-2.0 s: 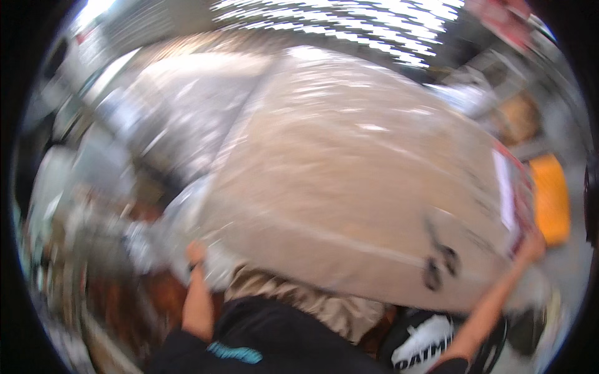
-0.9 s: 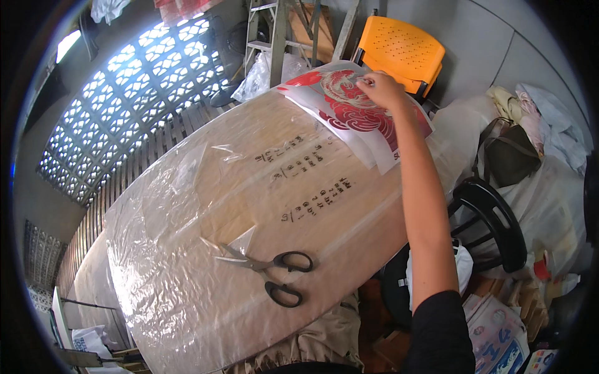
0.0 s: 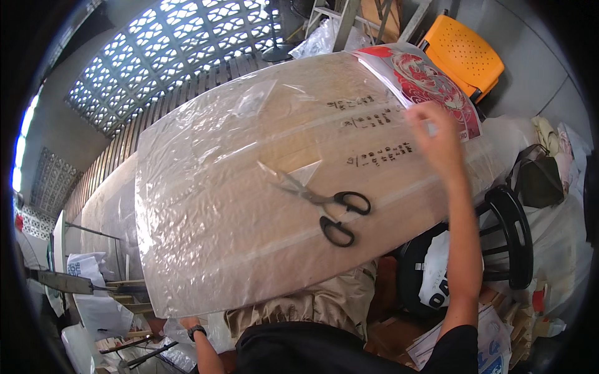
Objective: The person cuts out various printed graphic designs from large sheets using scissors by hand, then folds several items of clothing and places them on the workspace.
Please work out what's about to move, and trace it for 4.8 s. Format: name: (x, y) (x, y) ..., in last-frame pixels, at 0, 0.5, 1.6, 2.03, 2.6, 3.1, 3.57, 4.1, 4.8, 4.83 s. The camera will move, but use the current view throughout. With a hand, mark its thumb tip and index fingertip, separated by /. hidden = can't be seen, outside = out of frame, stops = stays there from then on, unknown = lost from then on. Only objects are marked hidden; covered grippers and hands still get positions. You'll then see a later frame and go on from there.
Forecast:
black-handled scissors: (318, 201) (318, 201) (318, 201) (318, 201) (318, 201) (318, 201) (328, 206) (325, 222) (295, 296) (295, 296)
blue wave print sheet: (487, 348) (487, 348) (463, 369) outside (259, 157) (172, 234) (175, 213) (186, 201) (188, 220) (188, 219)
left hand: (187, 308)/(186, 309) (144, 309)/(143, 304) (196, 248)/(200, 245) (199, 248)/(204, 243) (119, 279)/(113, 270) (153, 252)/(129, 227) (166, 256)/(162, 258) (173, 252)/(162, 236) (216, 246)/(198, 214) (219, 247)/(200, 215)
right hand: (410, 115)/(406, 109) (327, 170)/(330, 154) outside unknown

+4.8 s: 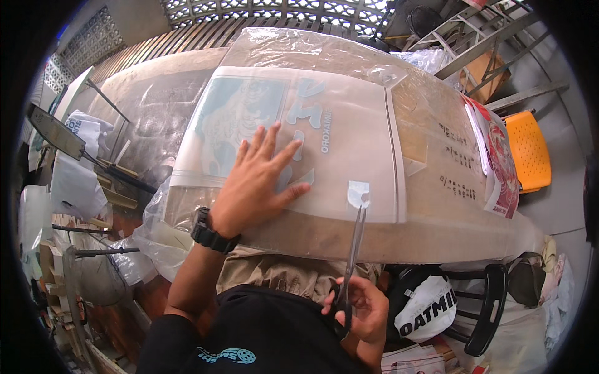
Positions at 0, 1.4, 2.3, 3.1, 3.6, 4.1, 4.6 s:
black-handled scissors: (350, 267) (324, 279) (323, 279) (329, 261) (330, 246) (330, 231) (333, 217)
blue wave print sheet: (281, 140) (275, 160) (272, 161) (272, 161) (273, 158) (274, 156) (269, 156)
left hand: (299, 185)/(293, 142) (314, 228)/(291, 168) (317, 237)/(292, 168) stops
right hand: (335, 315)/(343, 277) (305, 305)/(310, 289) (301, 306)/(312, 285) (311, 283)/(331, 250) (313, 263)/(331, 232) (315, 244)/(332, 219) (318, 229)/(334, 208)

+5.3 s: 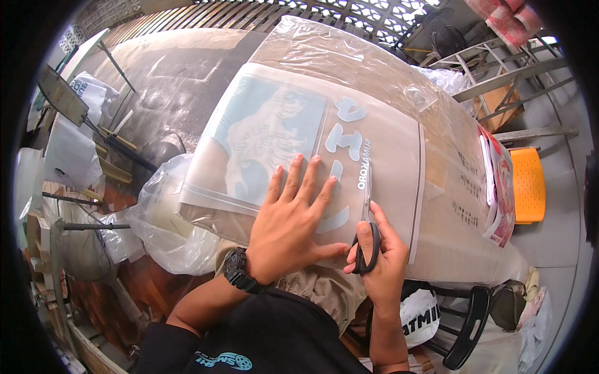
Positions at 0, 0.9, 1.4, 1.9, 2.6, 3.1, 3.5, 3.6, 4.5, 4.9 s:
black-handled scissors: (367, 215) (372, 187) (372, 154) (383, 203) (434, 245) (314, 290) (311, 287) (310, 287) (312, 286) (314, 280)
blue wave print sheet: (295, 154) (296, 147) (293, 147) (290, 147) (278, 134) (273, 126) (271, 129) (271, 130) (267, 135) (266, 135)
right hand: (358, 225)/(365, 205) (364, 189)/(369, 177) (366, 152)/(370, 144) (389, 211)/(393, 176) (411, 266)/(430, 238) (300, 322)/(296, 303) (292, 306)/(296, 287) (291, 306)/(295, 287) (292, 307)/(302, 284) (297, 303)/(318, 268)

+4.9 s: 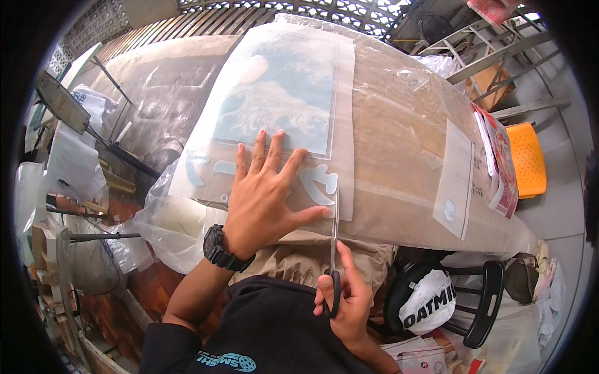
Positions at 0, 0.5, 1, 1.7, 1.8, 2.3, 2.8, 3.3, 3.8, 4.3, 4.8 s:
black-handled scissors: (333, 254) (335, 247) (338, 230) (339, 191) (338, 188) (341, 171) (343, 143) (344, 116) (344, 89) (345, 61) (341, 65)
right hand: (319, 278)/(336, 244) (323, 267)/(338, 235) (326, 245)/(339, 217) (327, 201)/(337, 184) (327, 197)/(337, 180) (329, 175)/(338, 165) (333, 139)/(341, 134) (334, 107)/(343, 109) (334, 78)/(345, 85) (335, 46)/(342, 55) (332, 49)/(338, 59)

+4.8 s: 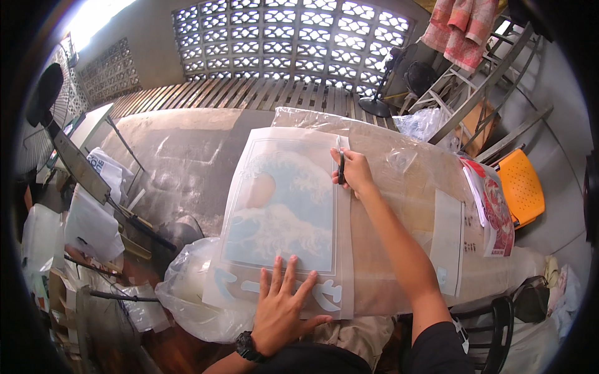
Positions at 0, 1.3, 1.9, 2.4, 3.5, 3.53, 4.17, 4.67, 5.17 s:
black-handled scissors: (340, 161) (364, 272) (420, 268) (413, 330) (373, 337) stops
blue wave print sheet: (283, 220) (322, 251) (326, 257) (344, 245) (324, 246) (325, 245) (322, 247) (326, 247) hidden
left hand: (330, 318)/(313, 275) (324, 331)/(325, 269) (202, 293)/(187, 279) (316, 306)/(321, 272) (362, 282)/(358, 252) (361, 281)/(358, 252) (362, 282)/(357, 252) (373, 296)/(358, 252) unknown
right hand: (330, 148)/(336, 153) (349, 299)/(361, 269) (405, 286)/(418, 264) (400, 360)/(397, 334) (360, 353)/(360, 341) stops

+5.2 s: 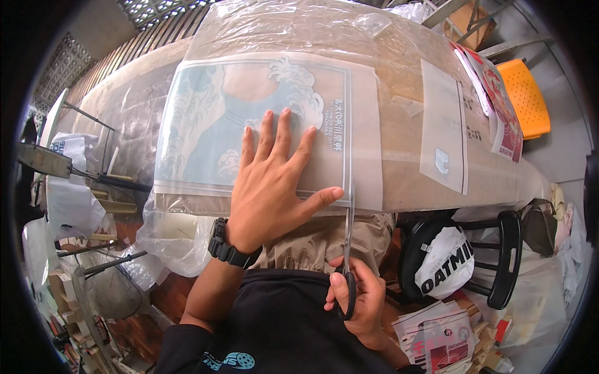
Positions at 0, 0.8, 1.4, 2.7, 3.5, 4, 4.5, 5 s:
black-handled scissors: (347, 254) (351, 248) (353, 230) (355, 184) (358, 154) (357, 135) (357, 113) (351, 140)
blue wave print sheet: hidden hidden (262, 130) (258, 127) (256, 125) (256, 124) (253, 125) (250, 127)
right hand: (329, 275)/(331, 263) (334, 269)/(353, 229) (339, 249)/(356, 213) (342, 194)/(356, 170) (345, 155)/(357, 138) (347, 130)/(356, 120) (342, 108)/(354, 100) (363, 164)/(367, 128)

